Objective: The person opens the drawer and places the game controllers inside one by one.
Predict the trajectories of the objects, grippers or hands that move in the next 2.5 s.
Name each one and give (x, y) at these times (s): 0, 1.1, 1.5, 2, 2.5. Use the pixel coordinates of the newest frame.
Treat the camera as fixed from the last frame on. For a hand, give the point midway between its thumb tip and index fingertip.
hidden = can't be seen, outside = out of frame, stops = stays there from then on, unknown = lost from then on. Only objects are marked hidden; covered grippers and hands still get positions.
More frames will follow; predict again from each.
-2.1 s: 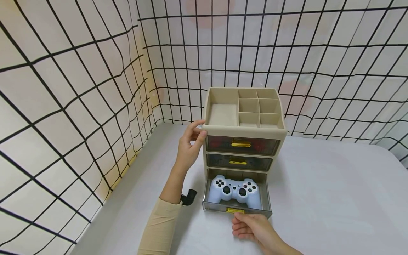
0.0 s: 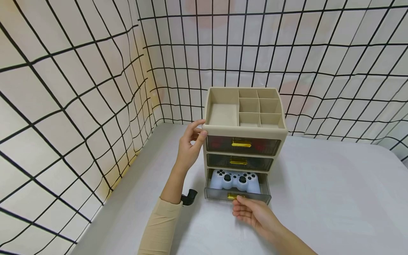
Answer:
translucent gray drawer with gold handle: (238, 191) (237, 183) (237, 181) (237, 178) (237, 176)
right hand: (237, 199) (238, 188) (238, 185) (238, 180) (238, 177)

